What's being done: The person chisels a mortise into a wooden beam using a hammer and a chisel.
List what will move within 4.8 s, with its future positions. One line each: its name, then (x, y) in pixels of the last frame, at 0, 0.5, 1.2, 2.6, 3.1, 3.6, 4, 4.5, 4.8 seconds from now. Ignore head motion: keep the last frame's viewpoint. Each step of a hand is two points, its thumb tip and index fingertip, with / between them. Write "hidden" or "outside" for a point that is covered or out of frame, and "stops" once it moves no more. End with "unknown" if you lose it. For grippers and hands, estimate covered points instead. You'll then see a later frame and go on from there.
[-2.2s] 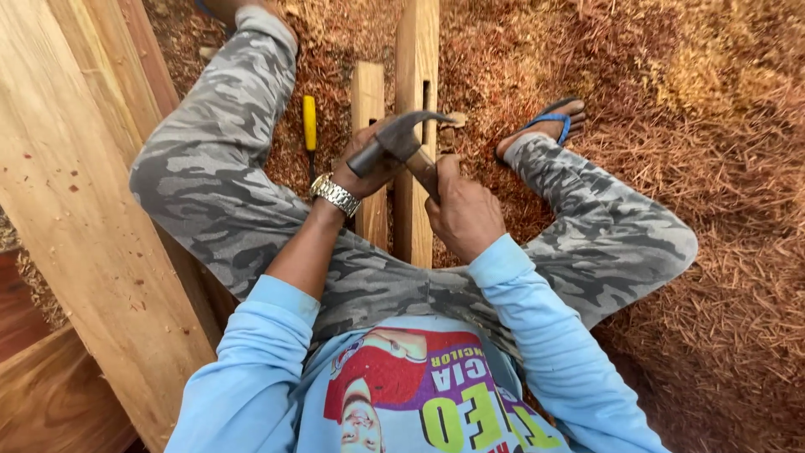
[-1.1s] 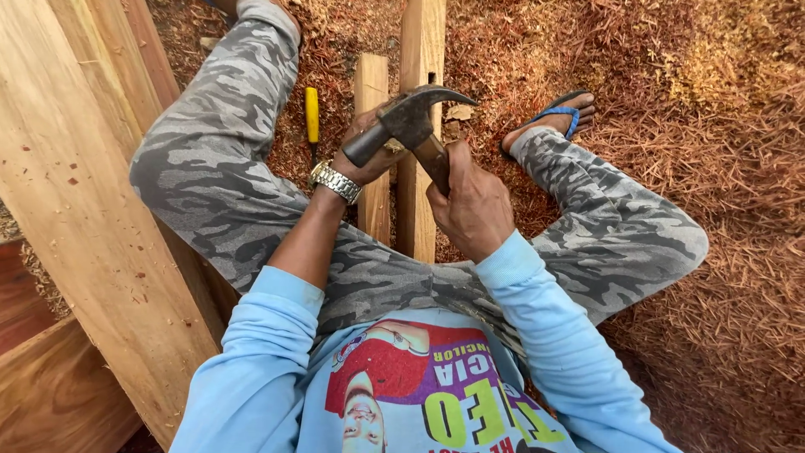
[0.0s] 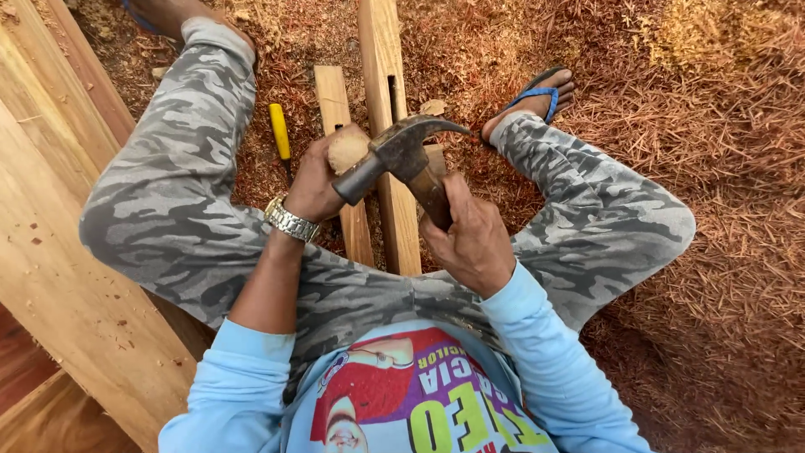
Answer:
claw hammer: (418, 176) (441, 173) (458, 179) (476, 202) (481, 208) (490, 124) (504, 90) (490, 91) (483, 87)
wide chisel with wooden handle: (348, 155) (347, 123) (339, 136) (361, 148) (294, 144) (438, 78) (456, 63) (447, 65) (437, 64)
pale wood chip: hidden hidden hidden hidden hidden hidden hidden (304, 57) (293, 19)
left hand: (376, 170)/(374, 156) (372, 144)/(353, 127) (363, 158)/(348, 132) (370, 151)/(365, 112) (352, 108)/(341, 87) (459, 89)/(475, 37) (298, 73)/(310, 102) (276, 65)/(286, 62) (296, 51)/(301, 47)
right hand: (430, 213)/(441, 191) (441, 206)/(457, 188) (449, 211)/(469, 198) (457, 231)/(479, 216) (463, 233)/(486, 222) (464, 136)/(463, 90) (486, 107)/(466, 89) (479, 101)/(467, 97) (469, 101)/(457, 98)

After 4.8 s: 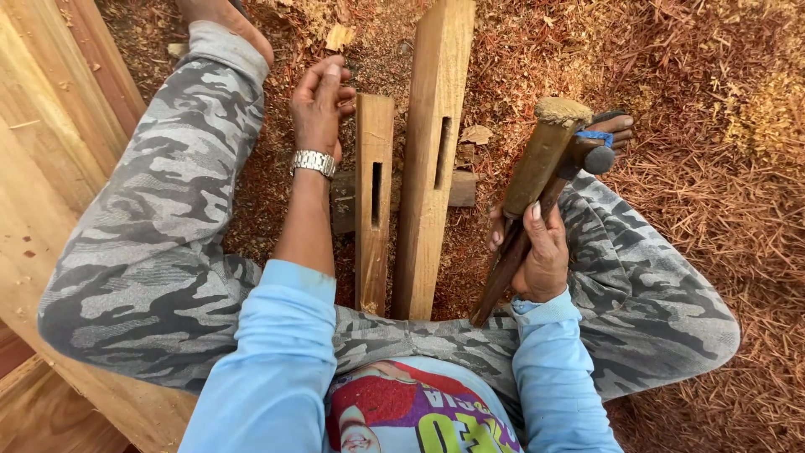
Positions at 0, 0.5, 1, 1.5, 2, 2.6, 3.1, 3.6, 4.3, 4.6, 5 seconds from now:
claw hammer: (557, 191) (484, 200) (514, 214) (530, 219) (537, 241) (525, 259) (476, 268) (489, 260) (411, 313) (393, 343) (436, 337)
wide chisel with wooden handle: (521, 201) (444, 196) (335, 134) (339, 148) stops
narrow chisel with yellow handle: (303, 138) (303, 138) (303, 138) (294, 127) (289, 157) (350, 211) (355, 211) (355, 202) (357, 266) (368, 268) (374, 264)
left hand: (335, 70)/(341, 62) (453, 193)/(445, 127) (345, 118)/(319, 110) (302, 132)/(283, 118) (296, 139)/(287, 100) (397, 210)/(380, 213) (394, 222)/(387, 211) (404, 205)/(379, 178) (401, 274)/(386, 266) (408, 259)/(383, 266) (410, 260)/(386, 264)
right hand: (536, 205)/(522, 191) (458, 219)/(452, 184) (483, 229)/(490, 205) (500, 226)/(508, 207) (498, 251)/(511, 227) (483, 278)/(512, 240) (461, 292)/(484, 240) (470, 283)/(502, 237) (447, 338)/(412, 270) (427, 349)/(397, 309) (432, 348)/(430, 330)

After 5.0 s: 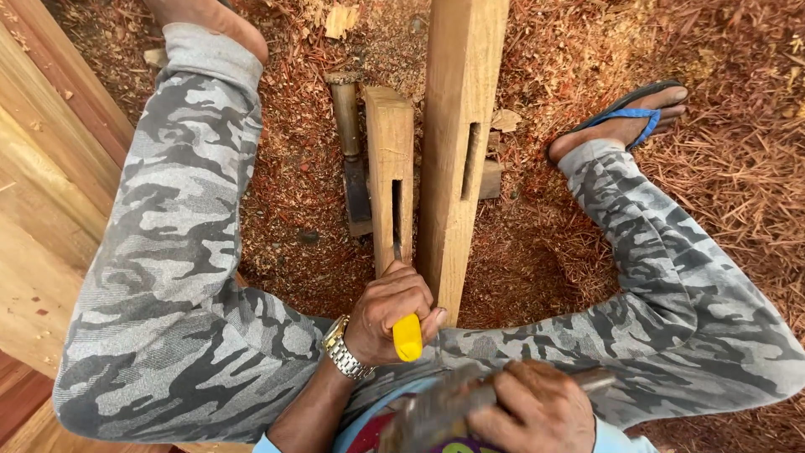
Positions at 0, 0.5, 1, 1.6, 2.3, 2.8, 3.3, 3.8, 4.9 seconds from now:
claw hammer: (475, 403) (474, 386) (447, 358) (467, 365) (526, 387) (506, 399) (494, 374) (529, 392) (489, 367)
narrow chisel with yellow handle: (404, 321) (404, 310) (403, 306) (406, 290) (396, 342) (405, 340) (417, 328) (409, 330) (414, 321)
left hand: (443, 310)/(417, 320) (440, 306)/(413, 312) (438, 305)/(415, 310) (440, 290)/(421, 286) (455, 374)/(418, 359) (464, 369)/(423, 351) (468, 348)/(437, 339) (465, 344)/(432, 339) (464, 319)/(431, 322)
right hand: (472, 413)/(469, 397) (471, 399)/(468, 391) (478, 373)/(458, 333) (476, 365)/(463, 349) (458, 390)/(515, 405) (486, 376)/(496, 377) (501, 381)/(498, 353) (480, 378)/(507, 393) (503, 371)/(500, 353)

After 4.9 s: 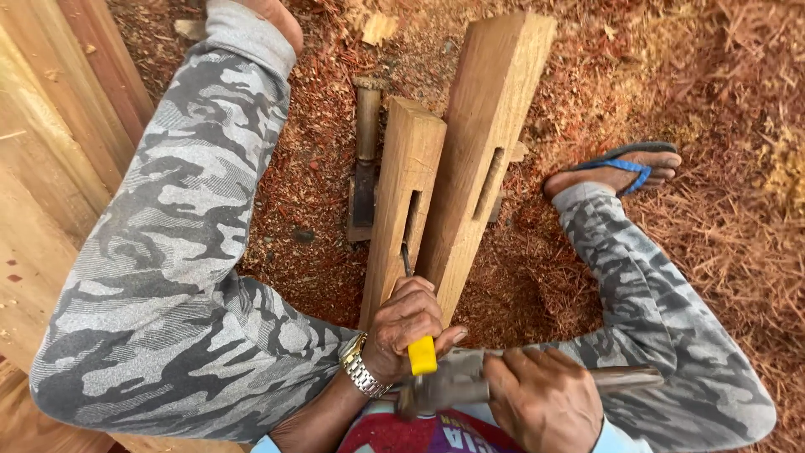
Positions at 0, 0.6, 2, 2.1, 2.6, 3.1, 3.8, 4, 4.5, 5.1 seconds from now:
claw hammer: (484, 384) (526, 425) (525, 428) (489, 385) (489, 404) (504, 432) (492, 404) (480, 373) (495, 417) (473, 353)
narrow chisel with yellow handle: (418, 330) (404, 373) (410, 350) (415, 340) (414, 326) (411, 339) (412, 320) (417, 314) (409, 348) (413, 314)
left hand: (466, 333)/(433, 333) (452, 378)/(417, 386) (457, 350)/(426, 356) (462, 340)/(430, 346) (457, 320)/(429, 329) (454, 335)/(425, 346) (449, 312)/(424, 322) (454, 309)/(430, 316) (452, 352)/(424, 357) (453, 316)/(429, 317)
right hand: (496, 389)/(497, 371) (479, 409)/(504, 419) (487, 412)/(502, 415) (493, 403)/(494, 380) (476, 405)/(482, 373) (470, 416)/(486, 413) (481, 407)/(485, 377) (486, 395)/(485, 358) (482, 413)/(484, 392) (486, 375)/(488, 337)

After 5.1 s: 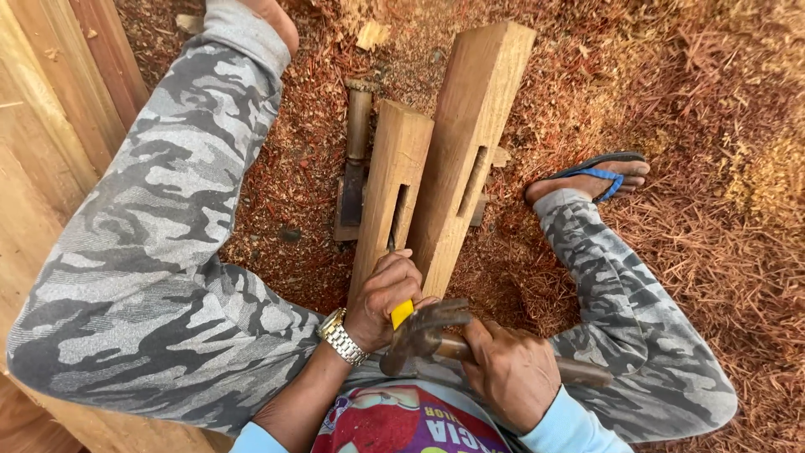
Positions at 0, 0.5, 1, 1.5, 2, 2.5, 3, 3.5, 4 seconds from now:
claw hammer: (455, 345) (443, 356) (457, 388) (450, 358) (462, 389) (456, 380) (450, 362) (455, 367) (450, 360)
narrow chisel with yellow handle: (399, 302) (393, 305) (396, 319) (392, 305) (404, 310) (394, 313) (388, 307) (400, 302) (401, 303)
left hand: (437, 304)/(414, 305) (433, 302)/(407, 306) (434, 313)/(409, 321) (431, 299)/(405, 305) (446, 321)/(419, 311) (435, 327)/(411, 316) (428, 319)/(404, 307) (434, 308)/(412, 300) (439, 311)/(418, 301)
right hand: (468, 366)/(470, 329) (453, 372)/(460, 343) (458, 399)/(462, 369) (459, 373)/(464, 342) (465, 402)/(467, 375) (459, 388)/(462, 366) (457, 377)/(451, 344) (464, 380)/(467, 356) (457, 366)/(460, 342)

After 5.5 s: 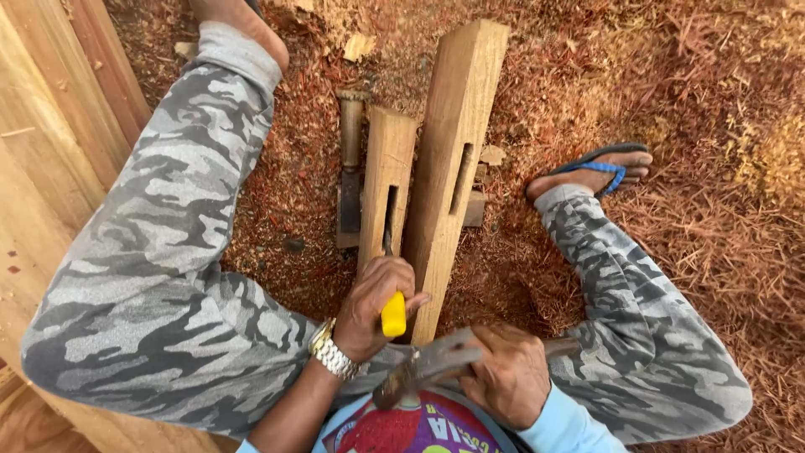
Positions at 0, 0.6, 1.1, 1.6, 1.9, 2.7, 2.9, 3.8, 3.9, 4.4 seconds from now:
claw hammer: (459, 365) (454, 361) (456, 384) (451, 366) (447, 374) (445, 353) (439, 339) (448, 362) (442, 339) (457, 339)
narrow chisel with yellow handle: (392, 299) (389, 298) (382, 313) (386, 304) (383, 295) (388, 296) (389, 294) stops
left hand: (427, 298)/(406, 292) (424, 298)/(405, 293) (418, 317)/(399, 311) (421, 303)/(401, 298) (418, 295)/(398, 290) (420, 300)/(404, 293) (420, 296)/(405, 293) (430, 297)/(415, 288) (426, 295)/(410, 287) (425, 289)/(407, 285)
right hand: (466, 371)/(463, 348) (454, 366)/(460, 343) (459, 390)/(456, 365) (461, 380)/(460, 352) (450, 385)/(455, 358) (452, 367)/(448, 332) (451, 357)/(455, 326) (454, 371)/(456, 342) (456, 350)/(462, 334) (462, 350)/(463, 324)

